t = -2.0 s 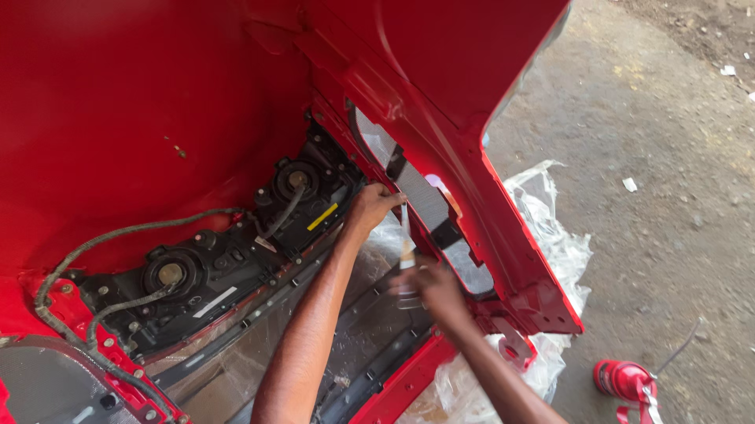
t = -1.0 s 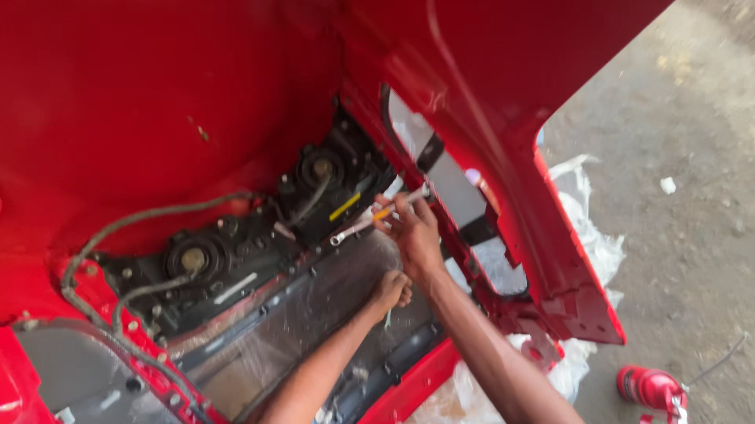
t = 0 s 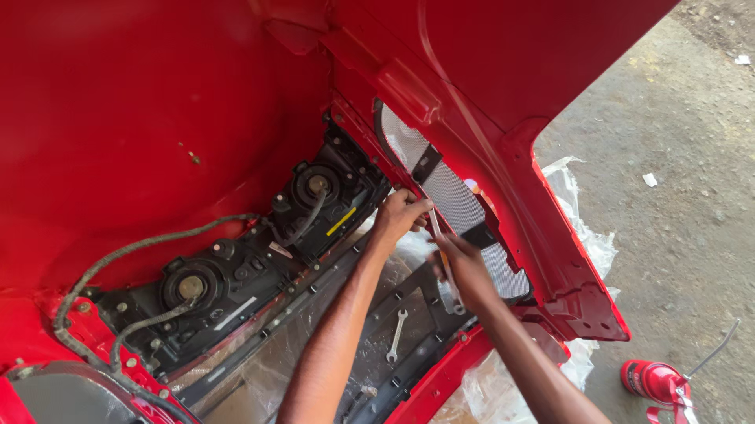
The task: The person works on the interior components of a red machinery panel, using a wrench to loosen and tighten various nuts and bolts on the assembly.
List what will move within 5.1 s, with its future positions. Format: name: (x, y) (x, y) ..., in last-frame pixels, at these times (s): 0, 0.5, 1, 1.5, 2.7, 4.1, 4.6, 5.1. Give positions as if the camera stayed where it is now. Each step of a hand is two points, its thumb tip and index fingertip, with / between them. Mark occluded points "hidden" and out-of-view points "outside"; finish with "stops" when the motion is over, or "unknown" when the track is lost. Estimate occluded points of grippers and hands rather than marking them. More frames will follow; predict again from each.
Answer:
ring wrench with yellow band: (444, 258) (398, 240) (456, 254) (425, 266) (462, 254) (444, 259) stops
left hand: (431, 201)/(426, 206) (436, 209)/(424, 211) (435, 202)/(424, 208) (430, 228)/(438, 240) (455, 225)/(461, 234) (443, 217)/(446, 225) (433, 212)/(425, 219) (439, 215)/(439, 227)
right hand: (444, 241)/(431, 246) (378, 264)/(366, 259) (467, 278)/(457, 274) (414, 289)/(405, 290) (431, 131)/(418, 124) (435, 131)/(424, 127) (444, 223)/(435, 217) (451, 254)/(441, 246)

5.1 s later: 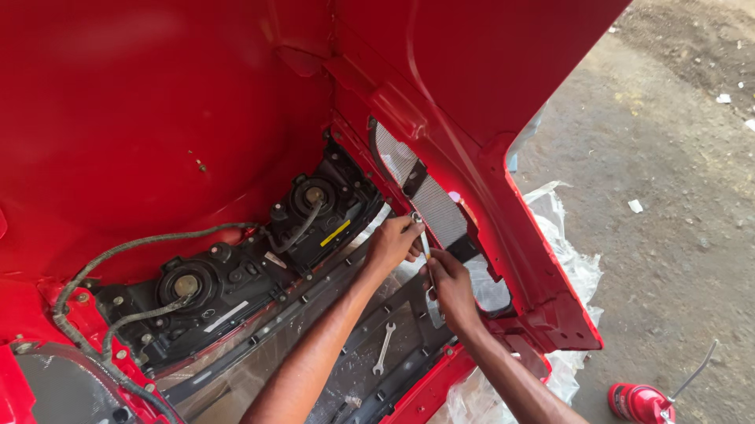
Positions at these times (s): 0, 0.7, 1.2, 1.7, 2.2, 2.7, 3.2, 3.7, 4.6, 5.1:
ring wrench with yellow band: (429, 266) (371, 223) (410, 265) (421, 262) (396, 264) (419, 260) (416, 272) (370, 244) (371, 236) (420, 259)
left hand: (421, 224)/(421, 236) (399, 212)/(398, 214) (393, 197)/(397, 202) (400, 197)/(406, 206) (399, 190)/(402, 200) (400, 183)/(398, 196) (404, 189)/(403, 202) (403, 190)/(404, 200) (402, 190)/(403, 200) (403, 183)/(398, 196)
right hand: (431, 260)/(422, 254) (384, 221)/(372, 214) (415, 247)/(405, 242) (423, 248)/(414, 246) (402, 243)/(391, 241) (420, 245)/(412, 243) (417, 252)/(407, 255) (391, 235)/(382, 229) (385, 229)/(379, 219) (418, 244)/(410, 247)

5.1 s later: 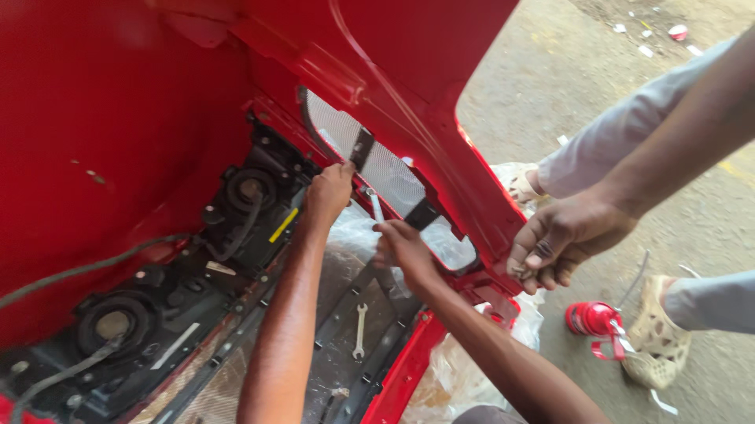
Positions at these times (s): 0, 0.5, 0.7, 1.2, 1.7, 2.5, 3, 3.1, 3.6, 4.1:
ring wrench with yellow band: (383, 241) (345, 223) (374, 288) (451, 339) (455, 346) (426, 322) (411, 302) (405, 305) (399, 303) (396, 312)
left hand: (352, 163)/(349, 178) (360, 179)/(361, 178) (376, 200)/(374, 195) (380, 202)/(373, 196) (518, 313)/(512, 295) (530, 299)/(523, 268) (355, 186)/(360, 171) (350, 171)/(353, 155) (349, 149)/(352, 137) (346, 154)/(353, 140)
right hand: (379, 226)/(371, 231) (342, 230)/(334, 228) (375, 267)/(371, 277) (446, 324)/(442, 328) (453, 328)/(450, 327) (423, 324)/(421, 317) (396, 290)/(398, 297) (389, 292)/(392, 300) (384, 290)/(386, 299) (382, 302)/(387, 313)

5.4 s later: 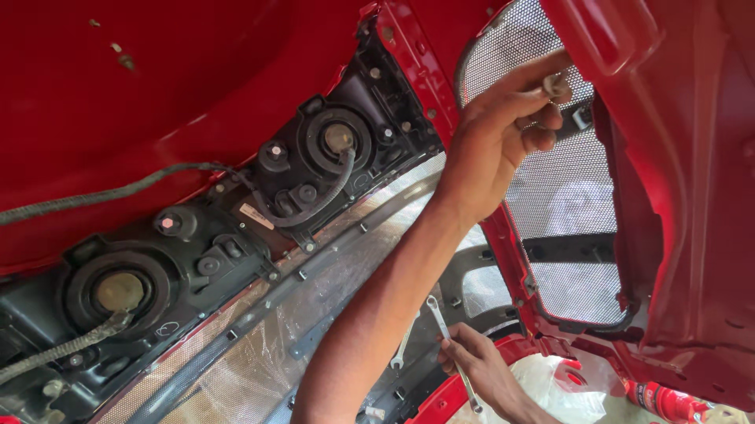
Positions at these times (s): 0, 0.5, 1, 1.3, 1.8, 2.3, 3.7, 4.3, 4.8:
ring wrench with yellow band: (454, 355) (450, 355) (453, 357) (453, 356) (453, 356) (450, 355) (443, 354) (438, 352) (428, 350)
small bolts with washers: (553, 87) (565, 59) (559, 60) (562, 59) (563, 57) (569, 59) (561, 49) (556, 62) hidden
left hand: (532, 101)/(561, 67) (549, 70)/(565, 41) (547, 66)/(562, 41) (548, 62)/(565, 44) (546, 63)/(566, 40) (551, 65)/(570, 43) (541, 56)/(559, 37) (549, 66)/(560, 50) (555, 67)/(557, 56)
right hand: (445, 340)/(440, 347) (441, 340)/(436, 348) (444, 340)/(438, 347) (445, 340)/(439, 346) (444, 340)/(437, 346) (441, 339)/(434, 345) (434, 338)/(428, 343) (434, 346)/(438, 351) (417, 342)/(425, 343)

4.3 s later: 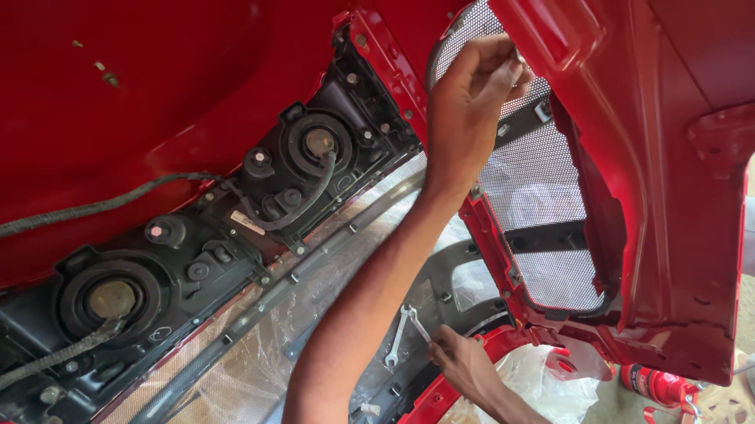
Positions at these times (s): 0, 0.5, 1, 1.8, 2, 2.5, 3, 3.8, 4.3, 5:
small bolts with washers: (519, 59) hidden hidden (495, 116) (499, 160) (471, 219) (478, 187) (520, 67) hidden hidden
left hand: (512, 63)/(522, 47) (518, 64)/(520, 54) (521, 66)/(521, 59) (496, 115)/(510, 98) (492, 146)/(510, 126) (468, 65)/(488, 57) (521, 51)/(524, 67) (523, 44)/(516, 54) (529, 38)/(522, 55) (524, 47)/(525, 45)
right hand: (431, 344)/(436, 348) (415, 341)/(423, 340) (421, 323)/(423, 320) (515, 124)/(495, 112) (512, 152)/(493, 139) (483, 219)/(471, 210) (495, 188)/(484, 183) (539, 79)/(522, 72) (532, 71)/(521, 64) (529, 73)/(518, 59)

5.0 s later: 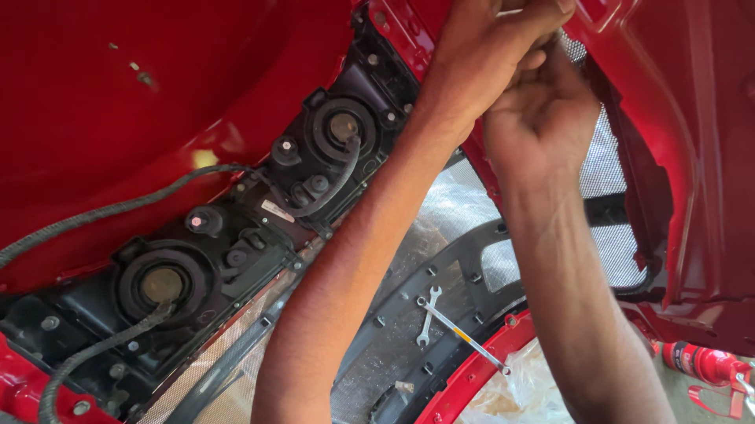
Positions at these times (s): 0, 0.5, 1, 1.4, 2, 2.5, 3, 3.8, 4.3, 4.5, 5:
small bolts with washers: hidden hidden hidden hidden hidden hidden (470, 231) (530, 288) (537, 287) (530, 289) hidden
left hand: (558, 10)/(559, 7) (563, 8)/outside (567, 3)/(550, 1) (571, 9)/(529, 26) (570, 10)/(554, 14) (582, 7)/(539, 27) (565, 38)/(563, 46) (577, 114)/(587, 89) unknown
right hand: (563, 38)/(551, 23) (561, 30)/(546, 26) (554, 34)/(547, 24) (560, 19)/(550, 24) (560, 41)/(554, 26) (564, 18)/(561, 24) (486, 239)/(473, 234) (544, 290)/(531, 284) (548, 292)/(537, 285) (543, 292)/(533, 288) (528, 282)/(508, 275)

